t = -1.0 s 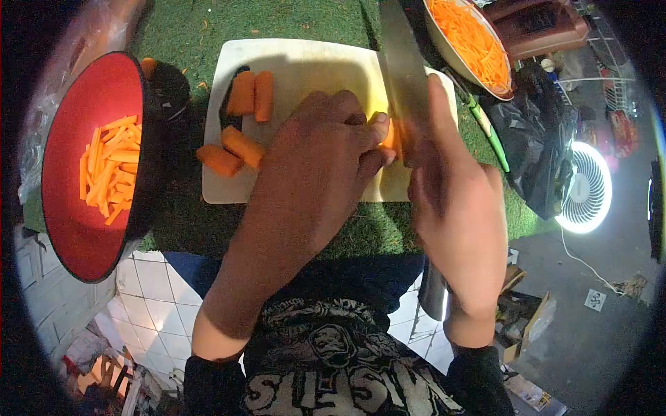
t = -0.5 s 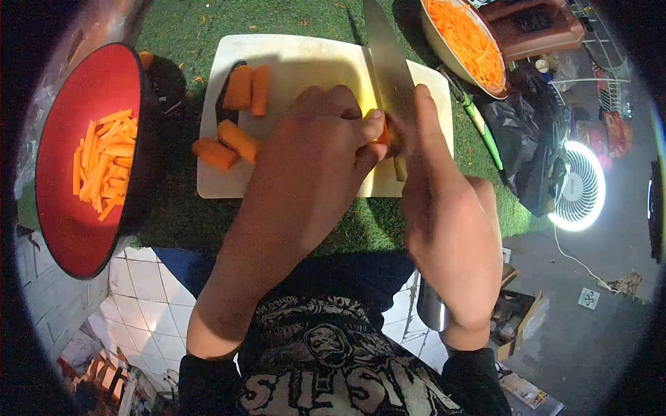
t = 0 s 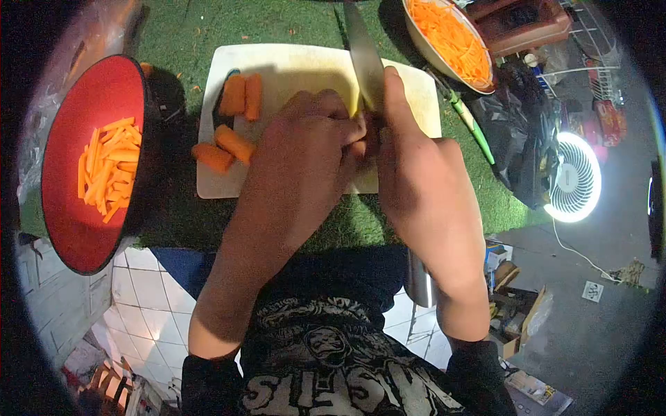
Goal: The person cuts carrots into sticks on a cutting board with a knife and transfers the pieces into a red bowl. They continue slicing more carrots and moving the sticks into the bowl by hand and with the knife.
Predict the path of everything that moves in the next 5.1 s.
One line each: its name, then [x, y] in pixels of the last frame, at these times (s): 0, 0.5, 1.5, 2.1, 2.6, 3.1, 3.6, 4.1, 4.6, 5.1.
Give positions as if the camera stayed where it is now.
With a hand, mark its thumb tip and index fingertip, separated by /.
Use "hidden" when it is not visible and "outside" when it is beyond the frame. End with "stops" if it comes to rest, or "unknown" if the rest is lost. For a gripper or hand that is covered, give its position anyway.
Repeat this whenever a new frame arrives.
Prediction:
large steel kitchen knife: [373, 88] [379, 98] [365, 85] [393, 107] [481, 151] [491, 167] [488, 175] [447, 150] [354, 141] [212, 98]
handful of carrot sticks: [363, 129] [368, 131] hidden [371, 126] [394, 140] [423, 140] [409, 125] [72, 132] [62, 157] hidden
left hand: [353, 146]/[352, 133] [365, 144]/[356, 130] [353, 148]/[342, 148] [368, 151]/[354, 124] [371, 138]/[402, 124] [417, 146]/[426, 124] [392, 130]/[402, 114] [69, 141]/[74, 127] [49, 188]/[58, 160] [64, 207]/[67, 153]
right hand: [387, 149]/[389, 73] [394, 159]/[393, 85] [388, 153]/[385, 75] [410, 187]/[417, 101] [486, 198]/[504, 133] [491, 209]/[508, 155] [489, 219]/[501, 166] [456, 213]/[468, 143] [396, 249]/[398, 138] [323, 187]/[277, 125]

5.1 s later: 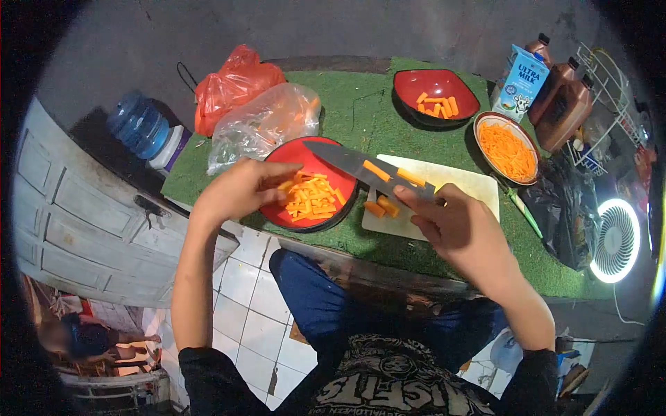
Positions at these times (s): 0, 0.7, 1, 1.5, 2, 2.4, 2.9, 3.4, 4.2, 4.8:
large steel kitchen knife: [390, 179] [379, 167] [380, 148] [483, 142] [530, 194] [508, 210] [478, 214] [468, 210] [462, 204] [460, 200]
thick carrot piece: [389, 181] [389, 181] [389, 181] [389, 181] [392, 180] [470, 210] [456, 208] [453, 207] [447, 203] [444, 203]
pair of carrot sticks: [393, 175] [377, 160] [332, 142] hidden hidden hidden hidden hidden hidden hidden
left hand: [281, 194]/[295, 171] [338, 194]/[376, 151] [299, 184]/[323, 137] [348, 179]/[348, 160] [386, 192]/[399, 182] [462, 223]/[486, 187] [456, 216]/[457, 195] [451, 215]/[456, 198] [449, 217]/[453, 208] [450, 215]/[456, 204]
right hand: [427, 223]/[413, 194] [399, 199]/[391, 184] [414, 174]/[408, 162] [505, 182]/[502, 155] [542, 241]/[546, 213] [513, 255]/[522, 214] [480, 264]/[493, 212] [467, 254]/[484, 208] [450, 259]/[471, 208] [447, 252]/[470, 214]

